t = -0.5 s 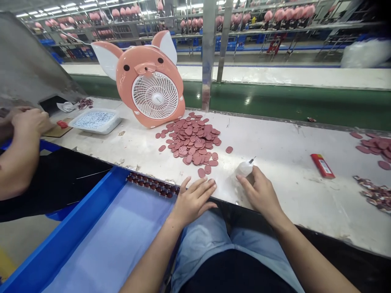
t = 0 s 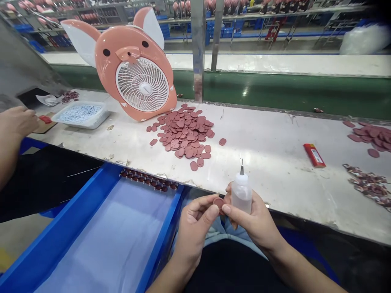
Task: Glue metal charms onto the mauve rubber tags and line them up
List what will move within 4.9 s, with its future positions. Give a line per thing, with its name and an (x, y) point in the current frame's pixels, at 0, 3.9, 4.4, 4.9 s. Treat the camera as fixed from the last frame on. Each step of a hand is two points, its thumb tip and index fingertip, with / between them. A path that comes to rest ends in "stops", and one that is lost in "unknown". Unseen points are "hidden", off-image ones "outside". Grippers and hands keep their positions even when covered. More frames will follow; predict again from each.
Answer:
clear needle-tip glue bottle: (241, 195) (240, 156) (233, 158) (233, 158)
mauve oval rubber tag: (219, 205) (193, 203) (192, 194) (191, 185)
small metal charm: hidden (247, 93) (257, 93) (267, 92)
left hand: (216, 206)/(217, 198) (191, 203)/(191, 193) unknown
right hand: (220, 205)/(226, 193) (234, 166)/(230, 150) (250, 102)/(256, 99) (265, 87)/(263, 92)

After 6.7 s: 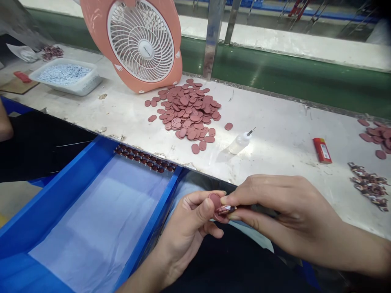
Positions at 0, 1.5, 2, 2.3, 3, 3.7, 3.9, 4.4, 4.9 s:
mauve oval rubber tag: (216, 205) (219, 215) (216, 203) (212, 201) (210, 183) (153, 176) hidden hidden hidden
small metal charm: hidden hidden (194, 205) (195, 202) (186, 190) (153, 175) hidden hidden hidden
left hand: (215, 199)/(224, 198) (222, 227)/(226, 210) (212, 196)/(225, 200) (209, 193)/(216, 203) (197, 199)/(200, 193) (163, 174)/(160, 175) (165, 172)/(161, 175) (165, 173)/(160, 176) (173, 162)/(164, 152)

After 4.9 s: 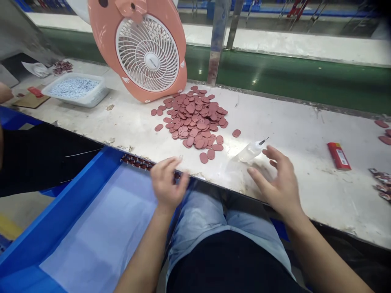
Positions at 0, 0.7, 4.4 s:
clear needle-tip glue bottle: (250, 152) (256, 194) (296, 176)
mauve oval rubber tag: (203, 158) (228, 207) (215, 210)
left hand: (182, 172)/(172, 161) (225, 206)/(226, 197) (216, 211)/(211, 197)
right hand: (249, 171)/(266, 150) (234, 205)/(236, 187) (335, 173)/(280, 160)

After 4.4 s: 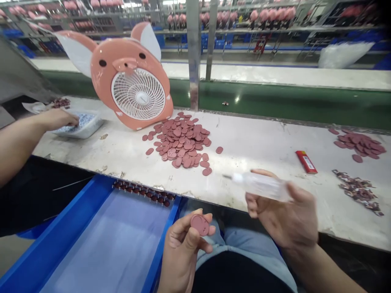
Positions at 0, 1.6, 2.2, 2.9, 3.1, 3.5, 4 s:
clear needle-tip glue bottle: (263, 186) (230, 166) stops
mauve oval rubber tag: (200, 225) hidden (210, 244) (215, 245) (216, 243) (215, 242) (217, 247)
small metal charm: (225, 103) (252, 95) (226, 238) (214, 253) (215, 250) (211, 250) (209, 262)
right hand: (284, 181)/(251, 173) (250, 93)/(246, 97) (233, 244)/(218, 231) (227, 257)/(224, 245) (227, 255)/(224, 245) (227, 254)/(223, 246) (241, 270)/(228, 263)

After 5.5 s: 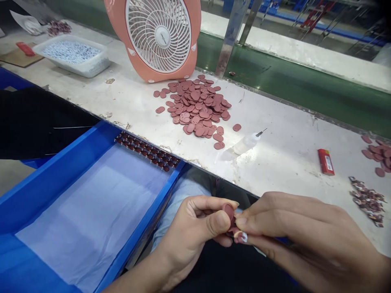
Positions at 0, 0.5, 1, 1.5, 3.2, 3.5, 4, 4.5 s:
mauve oval rubber tag: (228, 216) (216, 204) (213, 200) (216, 179) hidden hidden hidden hidden
small metal charm: (239, 235) (223, 209) (219, 202) (216, 189) hidden hidden hidden hidden
mauve oval rubber tag: (219, 146) (219, 146) (219, 146) (219, 146) (219, 146) (219, 146) (221, 165) (224, 186)
small metal charm: (232, 74) (232, 74) (232, 74) (232, 74) (293, 92) (286, 108) (270, 147) (280, 153)
left hand: (233, 214)/(237, 211) (210, 194)/(224, 199) (206, 186)/(220, 200) (199, 184)/(204, 186) (170, 170)/(165, 173) (172, 158)/(170, 158) (220, 178)/(225, 164) (225, 187)/(217, 174)
right hand: (246, 242)/(241, 236) (234, 232)/(227, 197) (225, 211)/(214, 195) (222, 195)/(219, 187) (288, 88)/(296, 91) (287, 92)/(293, 95) (266, 151)/(266, 145) (231, 191)/(228, 183)

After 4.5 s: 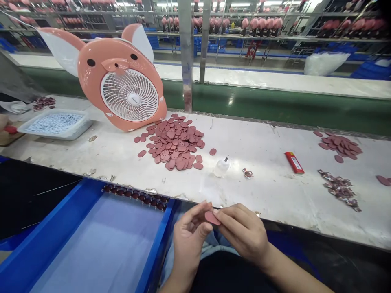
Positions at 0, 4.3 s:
clear needle-tip glue bottle: (222, 168) (246, 197)
mauve oval rubber tag: (213, 217) (180, 226)
left hand: (210, 220)/(204, 206) (177, 219)/(181, 212)
right hand: (219, 221)/(212, 215) (266, 194)/(231, 182)

